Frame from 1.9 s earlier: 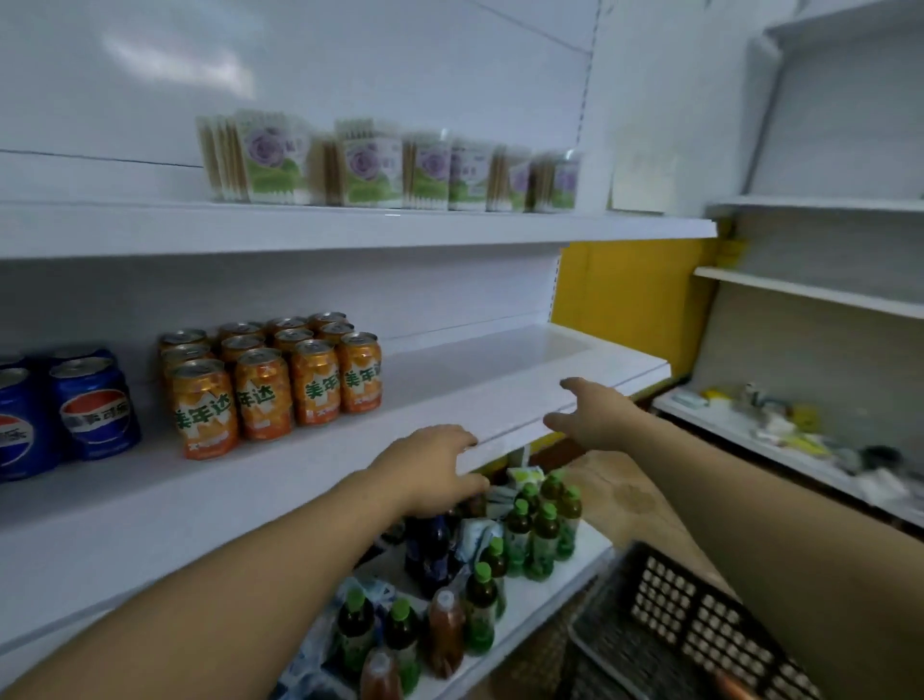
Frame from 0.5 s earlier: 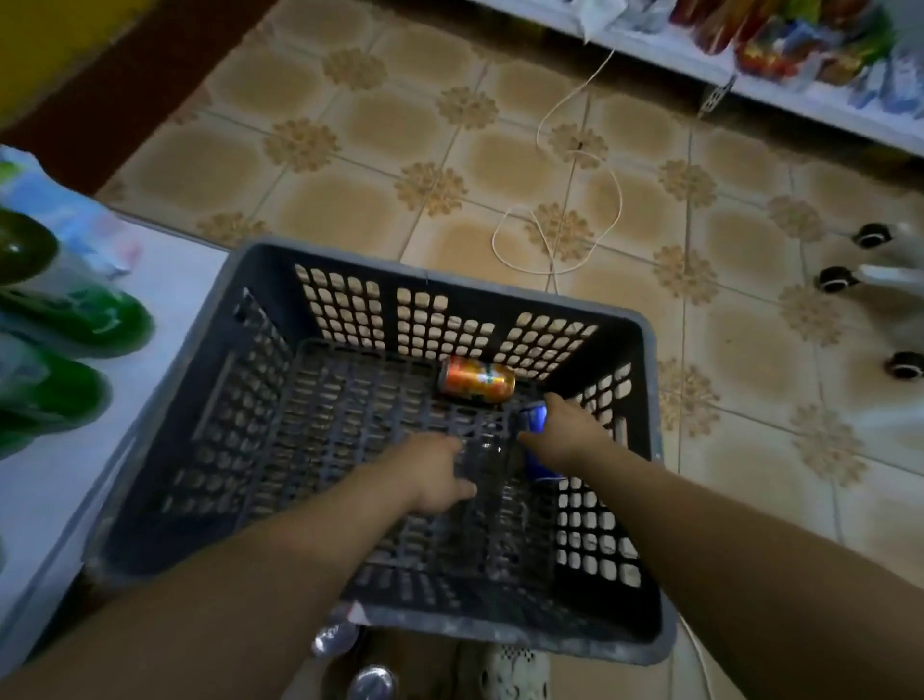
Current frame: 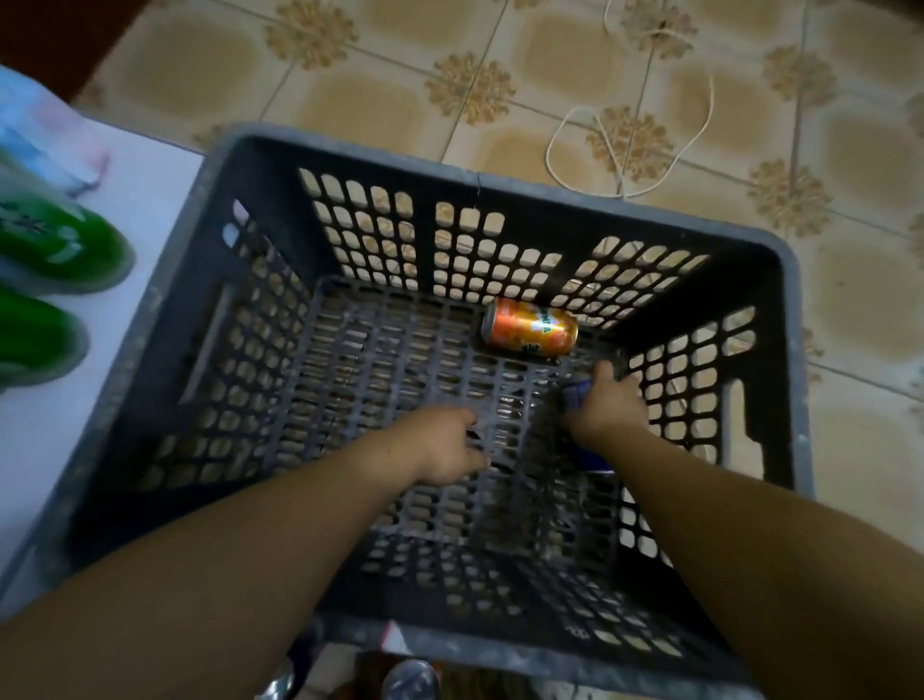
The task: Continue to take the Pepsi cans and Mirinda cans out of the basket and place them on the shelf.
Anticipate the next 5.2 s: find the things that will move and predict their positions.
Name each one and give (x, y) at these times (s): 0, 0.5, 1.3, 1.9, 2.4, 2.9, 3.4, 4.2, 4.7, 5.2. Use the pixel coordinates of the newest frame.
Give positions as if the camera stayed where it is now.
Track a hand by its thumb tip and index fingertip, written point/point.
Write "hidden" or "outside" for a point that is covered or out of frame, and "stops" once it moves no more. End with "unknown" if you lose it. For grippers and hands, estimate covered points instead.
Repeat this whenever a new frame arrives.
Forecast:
blue Pepsi can: (585, 424) (484, 310) hidden hidden hidden hidden hidden hidden hidden hidden
left hand: (496, 453)/(476, 406) (442, 431)/(395, 321) unknown
right hand: (566, 405)/(594, 373) (494, 260)/(544, 250) unknown

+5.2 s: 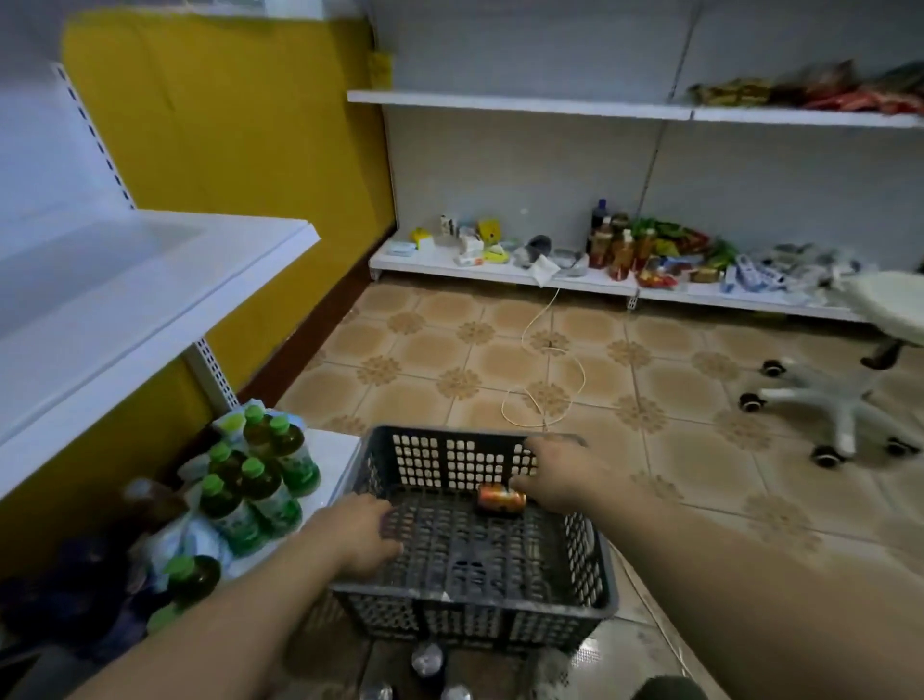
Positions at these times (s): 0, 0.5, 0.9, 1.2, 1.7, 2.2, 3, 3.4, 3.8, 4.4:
orange Mirinda can: (501, 499) (501, 499) (494, 494) (497, 502) (462, 498) (334, 405) hidden hidden hidden hidden
left hand: (411, 542)/(391, 509) (390, 492)/(378, 461) (389, 493)/(370, 454) (388, 493)/(375, 465) (400, 516)/(390, 487) (359, 472)/(318, 396) unknown
right hand: (505, 478)/(523, 452) (479, 480)/(493, 464) (492, 512)/(505, 486) (498, 522)/(510, 489) (455, 498)/(470, 465) (312, 398)/(339, 325) unknown

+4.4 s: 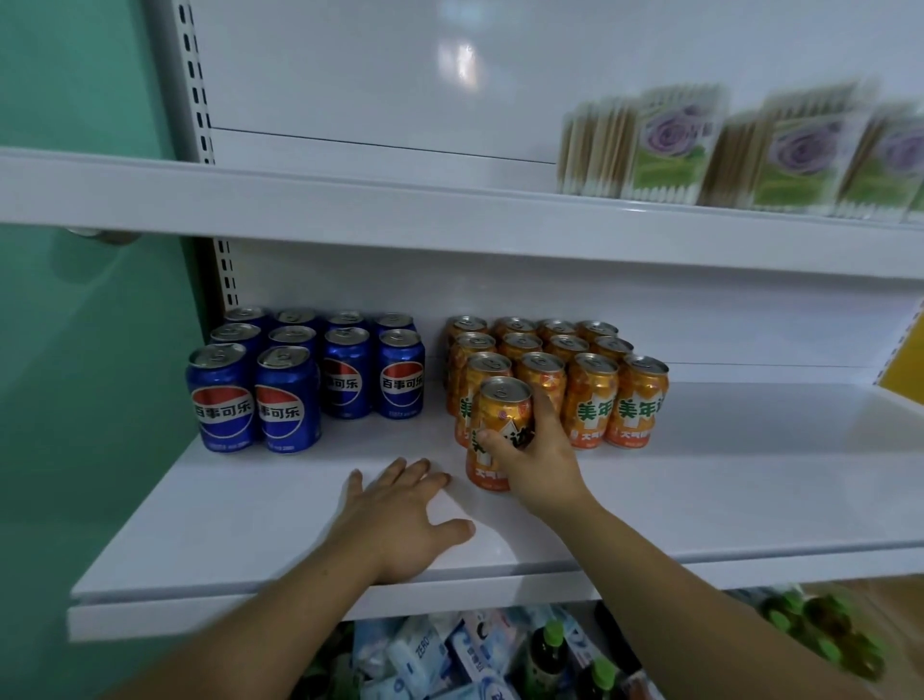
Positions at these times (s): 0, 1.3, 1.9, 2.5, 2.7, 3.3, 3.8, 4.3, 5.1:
left hand: (471, 515)/(449, 462) (569, 525)/(532, 467) (453, 529)/(426, 477) (462, 533)/(430, 475) (592, 588)/(561, 506) outside outside outside outside
right hand: (479, 427)/(510, 376) (740, 511)/(784, 469) (528, 460)/(553, 411) (486, 434)/(538, 386) (593, 458)/(620, 424) outside outside outside outside

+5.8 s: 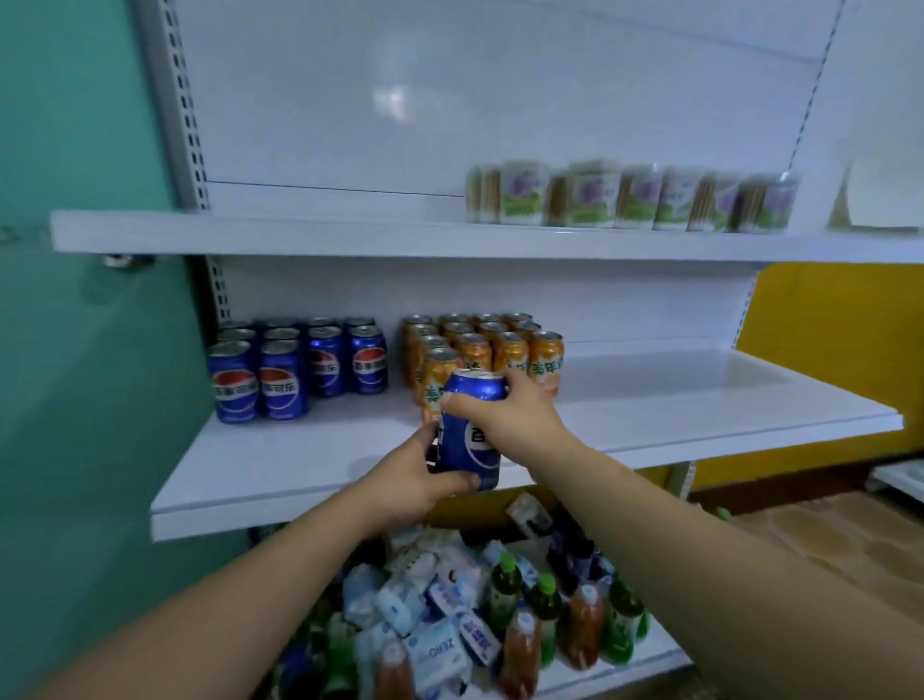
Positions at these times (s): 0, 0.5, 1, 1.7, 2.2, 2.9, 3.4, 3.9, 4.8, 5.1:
blue Pepsi can: (471, 429) (362, 415) (333, 388) (332, 376) stops
orange Mirinda can: outside outside outside outside outside outside outside outside (643, 503) (523, 454)
left hand: (481, 482)/(464, 429) (300, 461)/(284, 441) (300, 461)/(282, 432) (298, 463)/(282, 434) (408, 470)/(395, 439) outside outside outside (655, 565)/(630, 522) (526, 496)/(523, 478)
right hand: (441, 397)/(476, 379) (330, 399)/(375, 373) (306, 380)/(353, 348) (305, 384)/(354, 345) (441, 414)/(468, 394) outside outside outside (662, 479)/(673, 468) (509, 420)/(526, 404)

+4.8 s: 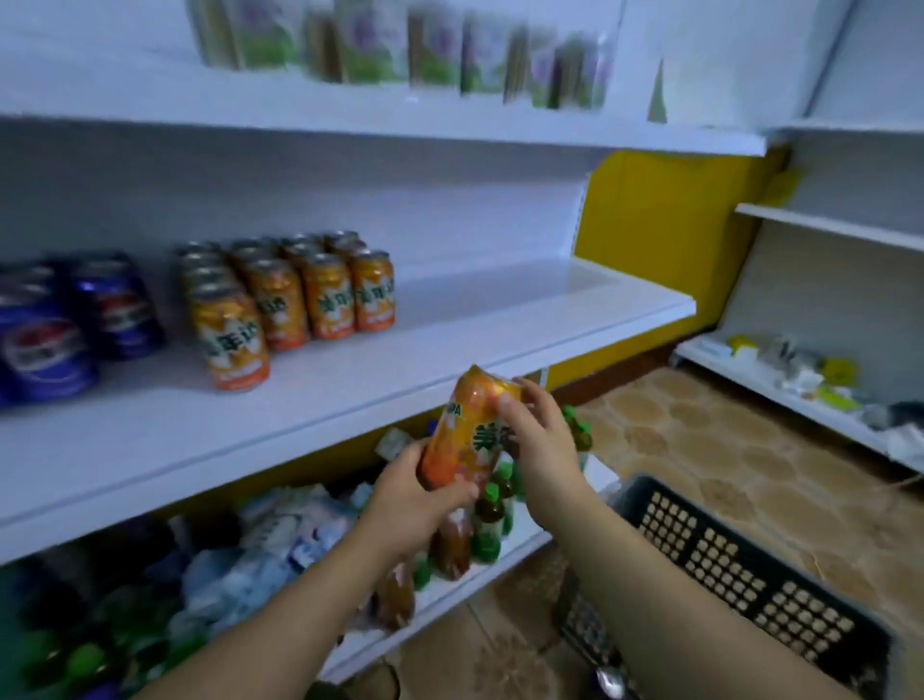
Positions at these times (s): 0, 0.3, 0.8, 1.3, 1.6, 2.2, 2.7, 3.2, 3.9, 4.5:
orange Mirinda can: (469, 430) (312, 407) (131, 399) (266, 346) (286, 333) (285, 321) (278, 316) (285, 322) stops
left hand: (484, 492)/(459, 452) (320, 459)/(320, 435) (114, 472)/(86, 442) (216, 417)/(178, 384) (220, 419)/(178, 387) (219, 420)/(180, 386) (216, 420)/(178, 387) (402, 477)/(388, 447) (605, 680)/(576, 666) (576, 694)/(562, 670)
right hand: (485, 400)/(499, 385) (274, 369)/(310, 341) (80, 380)/(138, 320) (232, 337)/(267, 290) (261, 327)/(306, 274) (240, 323)/(305, 264) (207, 327)/(284, 258) (403, 365)/(451, 320) (640, 625)/(663, 597) (592, 681)/(602, 643)

